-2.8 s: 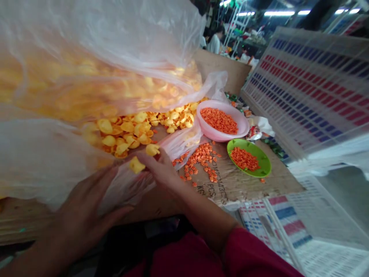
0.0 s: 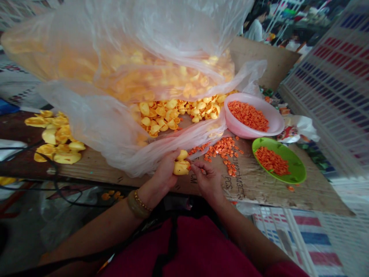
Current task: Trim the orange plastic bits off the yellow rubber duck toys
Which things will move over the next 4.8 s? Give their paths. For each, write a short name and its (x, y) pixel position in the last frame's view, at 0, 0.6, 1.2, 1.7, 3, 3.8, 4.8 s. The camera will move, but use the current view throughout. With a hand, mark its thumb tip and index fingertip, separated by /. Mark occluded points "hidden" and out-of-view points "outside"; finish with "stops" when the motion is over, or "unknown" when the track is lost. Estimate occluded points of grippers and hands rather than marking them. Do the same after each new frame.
yellow plastic duck shell: (182, 164) (178, 165) (183, 176) (184, 173) (182, 164) hidden hidden
left hand: (182, 151)/(184, 154) (180, 153)/(179, 155) (189, 163)/(186, 166) (185, 160)/(192, 162) (185, 155)/(184, 161) (155, 141)/(155, 141) (152, 115)/(160, 127)
right hand: (193, 166)/(190, 167) (187, 172)/(183, 177) (194, 187)/(194, 192) (201, 172)/(198, 172) (191, 180)/(183, 177) (181, 128)/(181, 130) (201, 136)/(199, 134)

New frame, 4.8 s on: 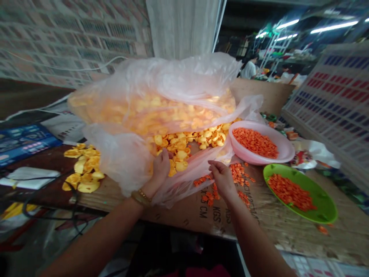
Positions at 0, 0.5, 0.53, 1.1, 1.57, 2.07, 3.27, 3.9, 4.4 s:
yellow plastic duck shell: (171, 166) (173, 174) (174, 175) (189, 194) (200, 205) (196, 204) (198, 205) (194, 206) (195, 210)
yellow plastic duck shell: hidden (198, 168) (198, 169) (204, 176) stops
left hand: (166, 147)/(173, 156) (161, 152)/(170, 158) (162, 154)/(171, 159) (199, 182)/(196, 182) (208, 189)/(205, 190) (204, 189)/(204, 186) (209, 191)/(205, 190) (197, 188)/(201, 192) (197, 194)/(199, 198)
right hand: (210, 165)/(208, 162) (196, 162)/(197, 170) (195, 163)/(197, 170) (213, 188)/(211, 186) (208, 200)/(206, 193) (209, 204)/(204, 208) (208, 226)/(204, 219) (220, 189)/(216, 190) (203, 214)/(197, 218)

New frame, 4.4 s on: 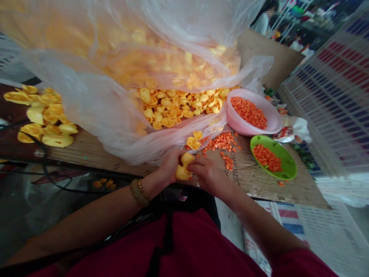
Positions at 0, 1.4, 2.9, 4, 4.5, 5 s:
yellow plastic duck shell: (194, 140) (187, 147) (186, 161) (177, 163) (186, 161) (186, 162)
left hand: (187, 155)/(189, 158) (164, 168)/(165, 162) (191, 149)/(196, 152) (180, 150)/(181, 153) (190, 147)/(190, 153) (189, 148)/(192, 155)
right hand: (192, 171)/(186, 174) (194, 146)/(189, 144) (200, 159)/(196, 155) (187, 171)/(181, 171) (190, 178)/(188, 176) (214, 157)/(210, 159)

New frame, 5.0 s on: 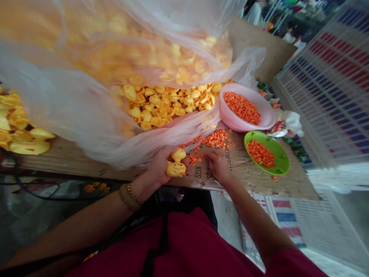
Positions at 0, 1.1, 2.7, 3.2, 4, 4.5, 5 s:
yellow plastic duck shell: (176, 165) (174, 172) hidden hidden hidden hidden hidden
yellow plastic duck shell: hidden hidden (171, 153) (173, 165) (167, 168) (169, 173) (170, 166)
left hand: (180, 150)/(183, 157) (180, 156)/(182, 162) (178, 142)/(178, 142) (178, 153)/(179, 151) (174, 155)/(169, 153) (177, 160)/(173, 158) (179, 153)/(172, 152)
right hand: (208, 156)/(204, 158) (182, 173)/(179, 176) (176, 156)/(174, 164) (212, 147)/(210, 147) (178, 176)/(174, 180) (180, 191)/(177, 190) (178, 178)/(178, 182)

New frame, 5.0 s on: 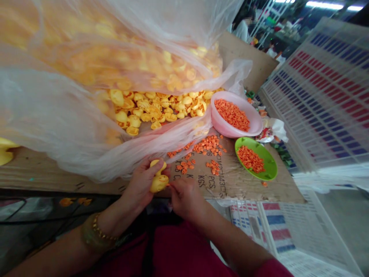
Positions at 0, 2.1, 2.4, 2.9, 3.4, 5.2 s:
yellow plastic duck shell: (159, 177) (155, 179) (149, 177) (147, 175) (143, 180) hidden
left hand: (169, 162)/(162, 161) (162, 161)/(159, 167) (158, 160)/(155, 164) (156, 159)/(154, 164) (156, 162)/(153, 166) (106, 152)/(105, 152)
right hand: (168, 189)/(168, 193) (168, 184)/(161, 187) (165, 184)/(156, 189) (162, 182)/(156, 185) (158, 189)/(153, 190) (155, 121)/(161, 123)

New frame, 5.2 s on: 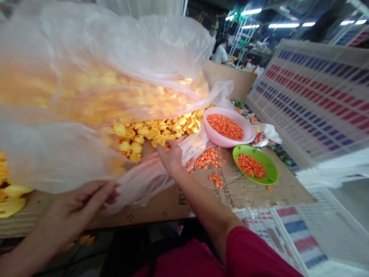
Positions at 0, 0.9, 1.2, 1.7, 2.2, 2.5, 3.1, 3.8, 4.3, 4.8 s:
yellow plastic duck shell: (160, 142) (181, 184) (178, 197) (172, 201) (170, 203) (168, 205) (171, 201) (182, 200) (176, 191) (171, 197)
left hand: (120, 184)/(118, 184) (176, 179)/(175, 186) (178, 172)/(177, 183) (178, 182)/(177, 184) (177, 184)/(174, 188) (175, 185)/(173, 191) (178, 181)/(174, 183) (185, 182)/(185, 183) (176, 179)/(181, 178) (172, 181)/(177, 183)
right hand: (158, 146)/(163, 146) (211, 166)/(210, 168) (186, 184)/(184, 188) (190, 202)/(184, 205) (184, 206)/(183, 210) (180, 207)/(177, 212) (182, 208)/(179, 212) (206, 188)/(202, 195) (241, 189)/(237, 189) (218, 178)/(216, 177)

